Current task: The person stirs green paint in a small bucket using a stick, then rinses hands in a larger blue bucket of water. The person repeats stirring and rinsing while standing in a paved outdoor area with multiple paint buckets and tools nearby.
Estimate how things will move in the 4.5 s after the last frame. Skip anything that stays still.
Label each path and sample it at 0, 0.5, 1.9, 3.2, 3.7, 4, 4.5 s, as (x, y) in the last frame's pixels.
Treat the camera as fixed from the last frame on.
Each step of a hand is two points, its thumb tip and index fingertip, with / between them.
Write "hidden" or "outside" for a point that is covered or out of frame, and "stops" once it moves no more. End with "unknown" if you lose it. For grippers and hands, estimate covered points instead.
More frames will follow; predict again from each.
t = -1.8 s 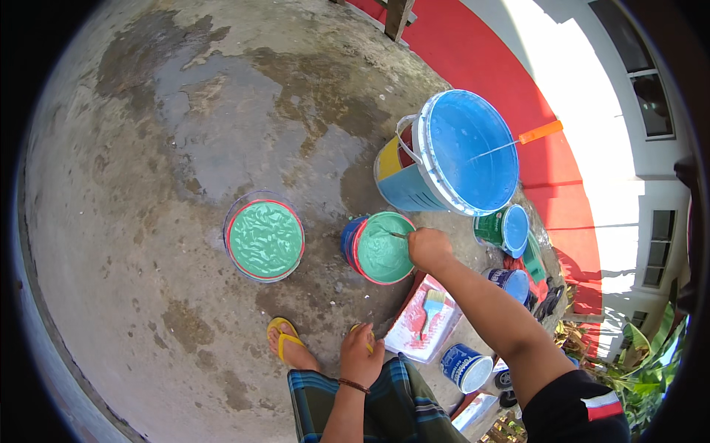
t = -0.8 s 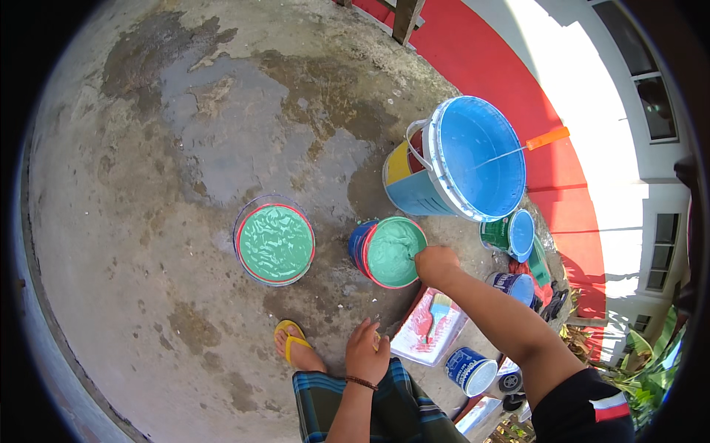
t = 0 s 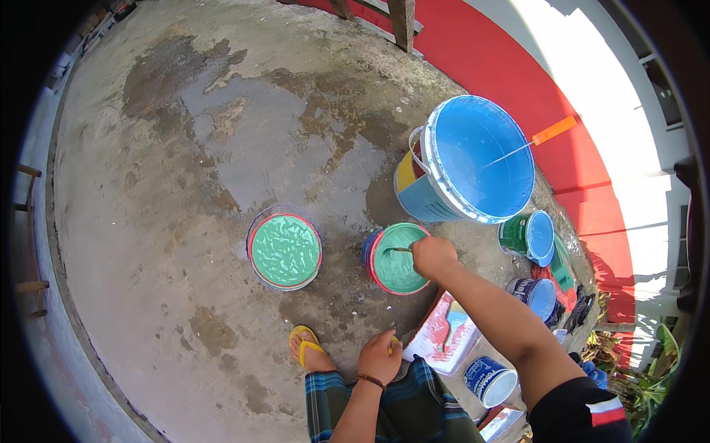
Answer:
thin wooden stirring stick: (399, 250) (408, 283) (414, 269) (403, 260) (402, 281) (399, 277) (408, 272)
left hand: (397, 343)/(392, 332) (369, 336)/(366, 324) (337, 312)/(339, 308) (334, 307)/(338, 304) stops

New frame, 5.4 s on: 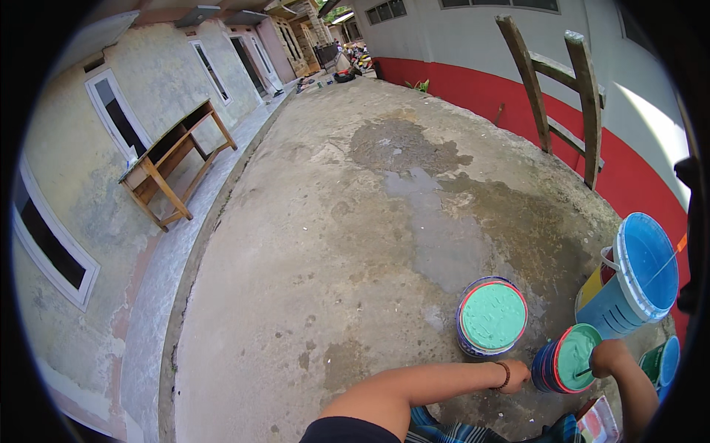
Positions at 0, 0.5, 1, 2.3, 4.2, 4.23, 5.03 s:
thin wooden stirring stick: (584, 373) (587, 351) (580, 354) hidden hidden hidden hidden
left hand: (514, 386)/(522, 381) (514, 387)/(520, 383) (513, 387)/(520, 382) (545, 346)/(544, 343) (531, 356)/(541, 349) (530, 357)/(541, 349) (533, 364)/(548, 347)
right hand: (602, 367)/(602, 363) (599, 362)/(600, 356) (599, 365)/(599, 359) (558, 324)/(562, 320) (573, 353)/(572, 347) (571, 354)/(571, 349) (579, 349)/(580, 343)

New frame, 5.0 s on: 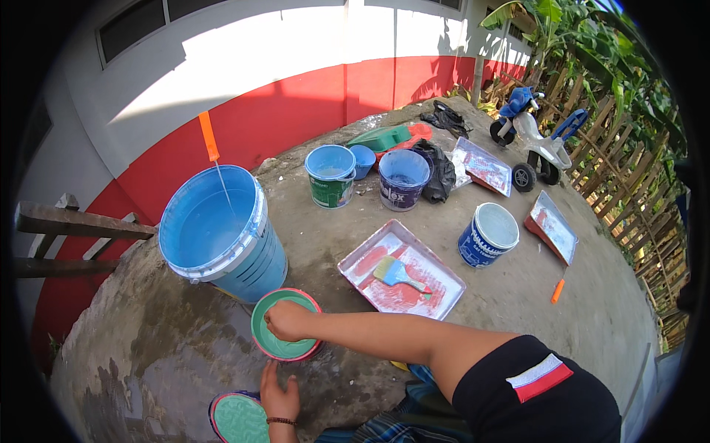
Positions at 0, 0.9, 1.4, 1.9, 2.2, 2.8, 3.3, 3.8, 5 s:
thin wooden stirring stick: hidden (282, 334) (287, 320) (288, 319) (289, 318) (308, 297) stops
left hand: (291, 381)/(274, 363) (297, 383)/(281, 367) (301, 377)/(288, 361) (306, 378)/(290, 363) (298, 376)/(282, 362) (230, 337)/(231, 331) (207, 260)/(219, 269) (187, 190)/(205, 192) (197, 254)/(210, 264)
right hand: (277, 326)/(272, 322) (280, 326)/(282, 327) (297, 325)/(298, 324) (285, 312)/(290, 310) (290, 323)/(288, 318) (288, 216)/(287, 215) (230, 253)/(230, 260) (248, 194)/(235, 200) (218, 239)/(215, 246)

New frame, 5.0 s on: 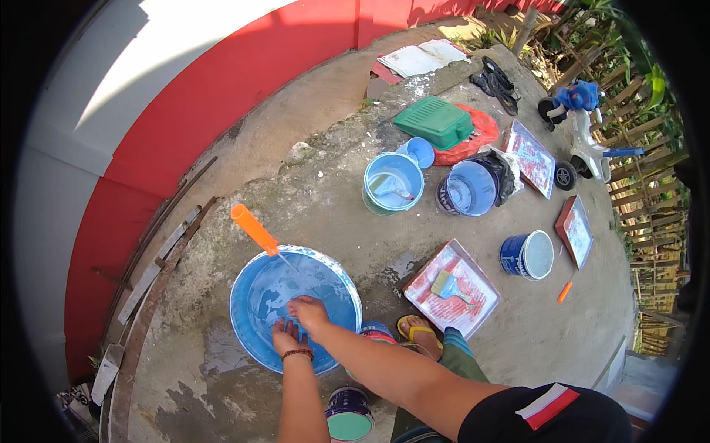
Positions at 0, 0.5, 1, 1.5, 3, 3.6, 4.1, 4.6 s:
left hand: (273, 322)/(283, 318) (265, 313)/(286, 301) (360, 190)/(357, 188) (288, 326)/(300, 320) (268, 330)/(281, 321) (351, 333)/(373, 324) (495, 314)/(493, 304) (440, 411)/(433, 400)
right hand: (290, 301)/(287, 306) (320, 269)/(310, 282) (400, 184)/(395, 183) (297, 313)/(304, 316) (275, 320)/(276, 319) (395, 298)/(388, 325) (499, 305)/(492, 303) (505, 326)/(506, 318)

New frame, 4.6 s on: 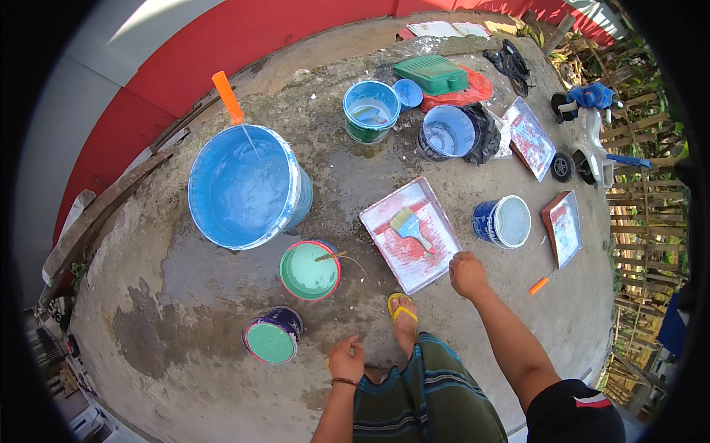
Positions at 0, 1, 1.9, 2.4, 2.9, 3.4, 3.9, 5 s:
thin wooden stirring stick: (327, 257) (307, 256) (314, 271) (325, 260) (311, 265) (305, 277) (317, 265) (301, 273)
left hand: (362, 348)/(359, 333) (350, 358)/(342, 343) (339, 334)/(332, 324) (344, 331)/(340, 321) (348, 332)/(342, 316) (347, 334)/(342, 318) (350, 337)/(345, 321) (353, 348)/(347, 331)
right hand: (455, 274)/(459, 267) (309, 251)/(311, 247) (309, 253)/(313, 253) (311, 250)/(314, 249) (310, 255)/(313, 252) (308, 264)/(312, 261) (310, 258)/(311, 254) (304, 267)/(307, 263)

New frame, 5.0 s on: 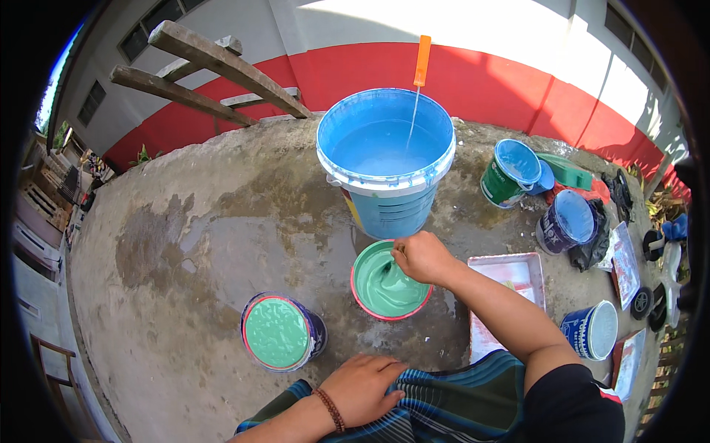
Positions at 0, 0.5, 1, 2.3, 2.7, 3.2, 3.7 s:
thin wooden stirring stick: (389, 266) (379, 279) (393, 291) (389, 263) (388, 260) (388, 256) (388, 300)
left hand: (402, 394)/(407, 366) (405, 393)/(407, 372) (406, 389)/(404, 371) (398, 393)/(402, 360) (396, 399)/(398, 362) (397, 407)/(402, 373) (400, 410)/(405, 375)
right hand: (396, 262)/(400, 263) (391, 267)/(396, 267) (392, 268)/(397, 268) (392, 257)/(395, 255) (389, 272)/(394, 271) (385, 259)/(391, 259) (386, 276)/(391, 277)

